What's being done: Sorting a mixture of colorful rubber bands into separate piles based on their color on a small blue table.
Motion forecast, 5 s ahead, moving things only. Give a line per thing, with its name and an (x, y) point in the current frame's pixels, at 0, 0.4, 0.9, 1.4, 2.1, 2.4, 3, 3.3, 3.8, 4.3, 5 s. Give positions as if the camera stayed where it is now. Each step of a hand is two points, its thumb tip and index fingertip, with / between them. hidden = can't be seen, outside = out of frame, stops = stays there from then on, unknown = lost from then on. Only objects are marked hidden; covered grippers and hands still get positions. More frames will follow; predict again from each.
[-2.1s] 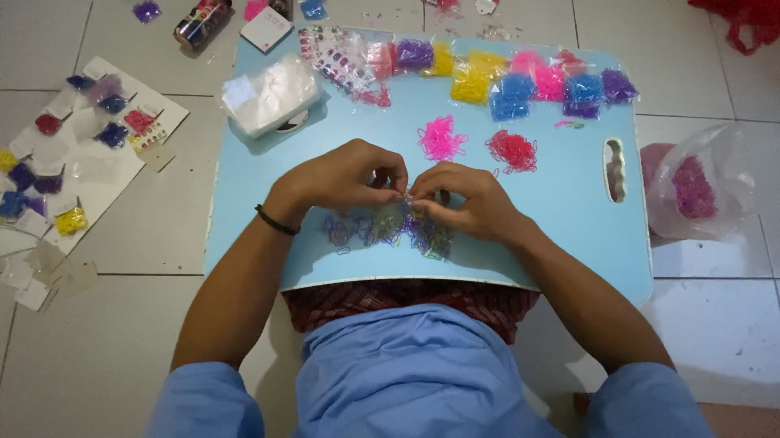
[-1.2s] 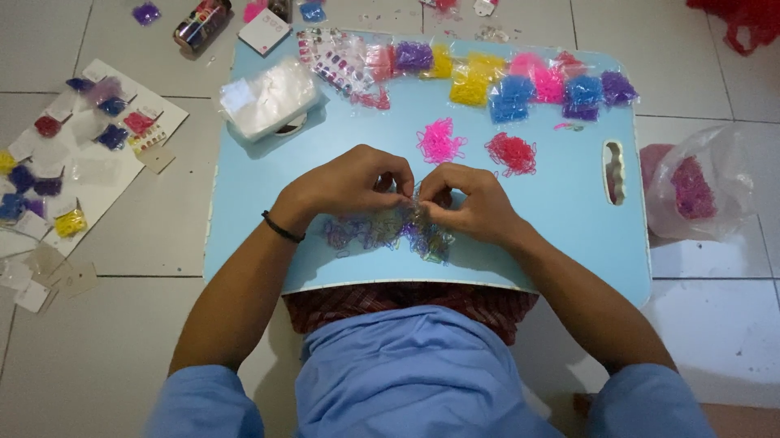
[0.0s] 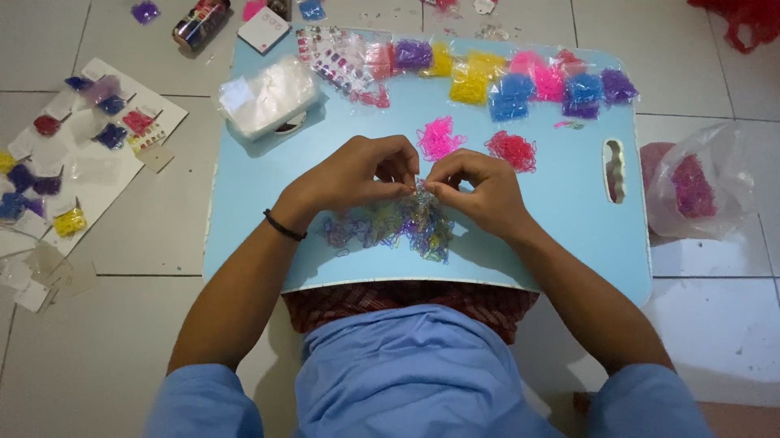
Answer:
left hand: (407, 193)/(413, 174) (407, 191)/(417, 163) (408, 189)/(417, 163) (406, 191)/(413, 179) (390, 153)/(390, 156) (388, 151)/(389, 155) (385, 144)/(388, 147) (385, 144)/(387, 146) stops
right hand: (432, 189)/(432, 184) (427, 192)/(424, 184) (426, 190)/(423, 182) (435, 183)/(435, 178) (526, 141)/(525, 139) (533, 131)/(534, 131) (543, 137)/(531, 124) (546, 136)/(527, 122) (542, 141)/(518, 133) (519, 142)/(503, 131) (533, 140)/(517, 130)

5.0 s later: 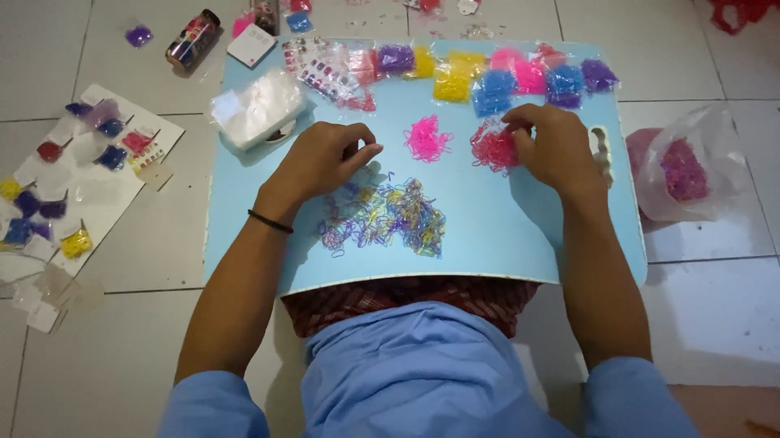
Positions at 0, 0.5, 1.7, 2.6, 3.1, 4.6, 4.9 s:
left hand: (370, 145)/(370, 147) (367, 144)/(371, 146) (367, 144)/(370, 146) (343, 206)/(345, 205) (366, 195)/(364, 195) (385, 204)/(384, 199) (389, 201)/(389, 190)
right hand: (521, 133)/(505, 124) (510, 138)/(493, 123) (507, 139)/(490, 129) (441, 175)/(427, 170) (420, 191)/(411, 186) (400, 206)/(396, 201) (402, 203)/(398, 201)

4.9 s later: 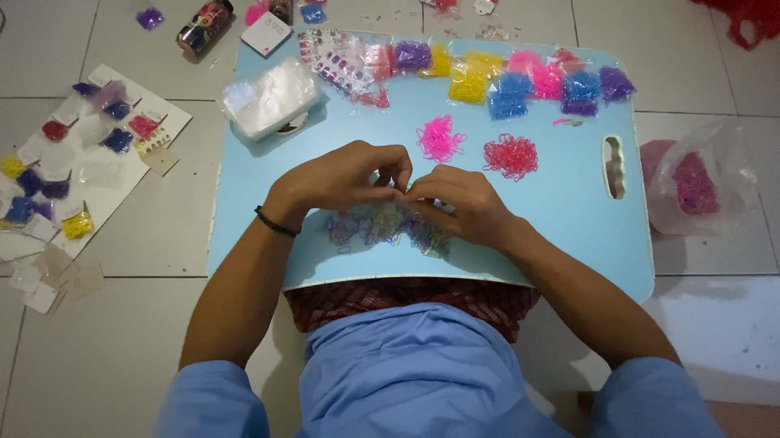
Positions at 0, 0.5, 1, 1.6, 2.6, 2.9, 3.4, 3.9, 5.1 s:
left hand: (399, 199)/(399, 188) (332, 194)/(331, 191) (344, 193)/(344, 191) (397, 194)/(401, 187) (408, 181)/(414, 169) (407, 182)/(413, 172) (295, 141)/(320, 183) (371, 119)/(362, 163) (341, 92)/(337, 132)
right hand: (412, 202)/(409, 199) (419, 191)/(411, 191) (418, 196)/(413, 193) (410, 201)/(409, 199) (425, 188)/(423, 182) (432, 185)/(429, 179) (488, 140)/(494, 136) (532, 151)/(532, 138) (351, 219)/(339, 209)

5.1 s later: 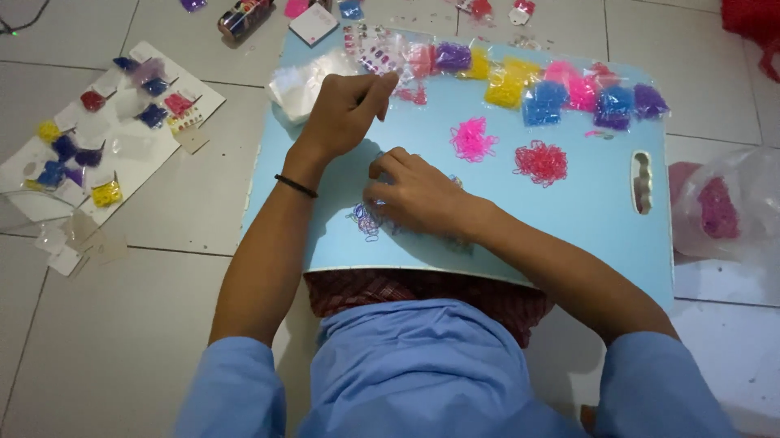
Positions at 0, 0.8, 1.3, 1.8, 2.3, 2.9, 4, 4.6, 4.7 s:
pile of mixed-color rubber bands: (396, 221) (396, 221) (396, 221) (396, 221) (396, 221) (396, 221) (422, 220) stops
left hand: (391, 80)/(379, 120) (428, 157)/(421, 173) (438, 175)/(433, 179) (445, 174)/(440, 175) (446, 167)/(447, 170) (383, 196)/(383, 188) (434, 185)/(431, 182) (441, 165)/(442, 156) (443, 165)/(442, 158)
right hand: (380, 208)/(370, 197) (448, 197)/(447, 191) (459, 190)/(455, 182) (457, 186)/(455, 175) (456, 183)/(454, 171) (463, 174)/(460, 169) (444, 195)/(444, 190) (462, 180)/(460, 174) (459, 180)/(458, 174)

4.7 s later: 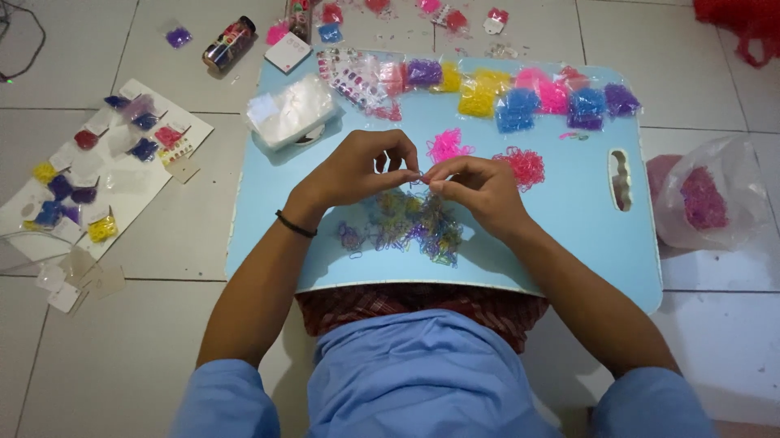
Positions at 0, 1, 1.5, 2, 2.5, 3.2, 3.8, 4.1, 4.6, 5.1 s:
pile of red rubber bands: (520, 168) (520, 168) (520, 168) (509, 165) (517, 170) (511, 187) (536, 204) stops
left hand: (413, 176)/(411, 169) (404, 181)/(399, 182) (402, 176)/(400, 174) (399, 171)/(398, 170) (397, 165)/(394, 164) (359, 236)/(359, 222) (330, 244)/(324, 235) (338, 261)/(334, 237) (346, 254)/(342, 247) (399, 229)/(396, 226)
right hand: (432, 188)/(431, 183) (534, 157)/(527, 154) (531, 146)/(527, 142) (494, 173)/(492, 158) (501, 172)/(501, 154) (490, 182)/(496, 157) (487, 183)/(490, 155) (456, 226)/(459, 191) (459, 231)/(466, 201) (449, 238)/(452, 211)

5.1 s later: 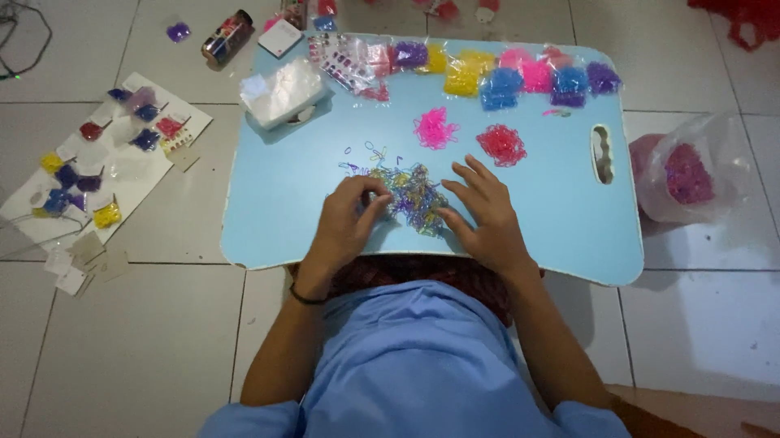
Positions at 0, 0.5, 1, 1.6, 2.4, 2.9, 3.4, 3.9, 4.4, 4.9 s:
left hand: (389, 198)/(386, 196) (416, 206)/(416, 199) (421, 205)/(421, 194) (405, 195)/(409, 184) (342, 204)/(341, 207) (344, 203)/(338, 199) (344, 195)/(341, 198) (349, 179)/(358, 177) (426, 121)/(432, 106) (343, 198)/(348, 195)
right hand: (437, 208)/(440, 181) (431, 204)/(428, 198) (429, 206)/(430, 200) (437, 201)/(440, 201) (446, 198)/(448, 211) stops

